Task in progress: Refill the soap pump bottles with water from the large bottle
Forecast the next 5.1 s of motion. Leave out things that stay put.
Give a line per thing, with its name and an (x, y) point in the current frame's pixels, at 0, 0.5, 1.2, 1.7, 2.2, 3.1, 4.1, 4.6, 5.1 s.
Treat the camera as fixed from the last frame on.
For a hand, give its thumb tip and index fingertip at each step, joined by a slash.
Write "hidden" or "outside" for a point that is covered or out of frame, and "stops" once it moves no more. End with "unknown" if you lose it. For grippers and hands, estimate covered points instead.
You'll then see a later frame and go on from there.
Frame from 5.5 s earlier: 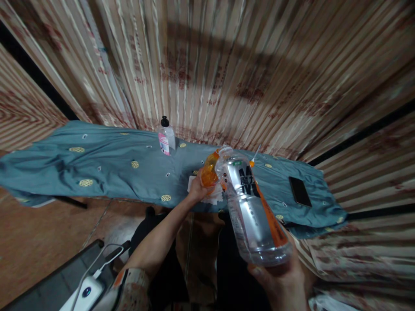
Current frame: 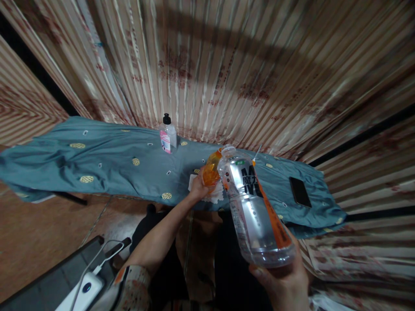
right hand: (250, 257)/(273, 225) (250, 256)/(274, 226) (250, 257)/(274, 226) (250, 258)/(274, 226) (252, 259)/(274, 227) (299, 253)/(272, 224) (295, 251)/(275, 232) (289, 252)/(257, 228) (295, 248)/(264, 222)

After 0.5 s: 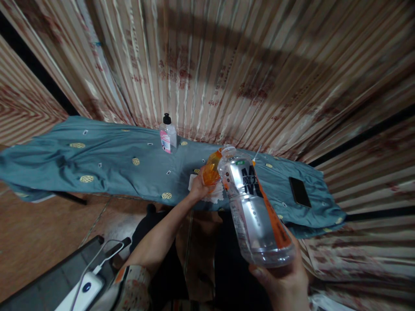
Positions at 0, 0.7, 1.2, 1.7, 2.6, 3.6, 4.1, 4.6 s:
right hand: (250, 256)/(274, 226) (250, 257)/(274, 226) (250, 258)/(274, 226) (252, 258)/(274, 227) (299, 253)/(272, 224) (295, 251)/(274, 232) (289, 252)/(257, 228) (295, 248)/(264, 222)

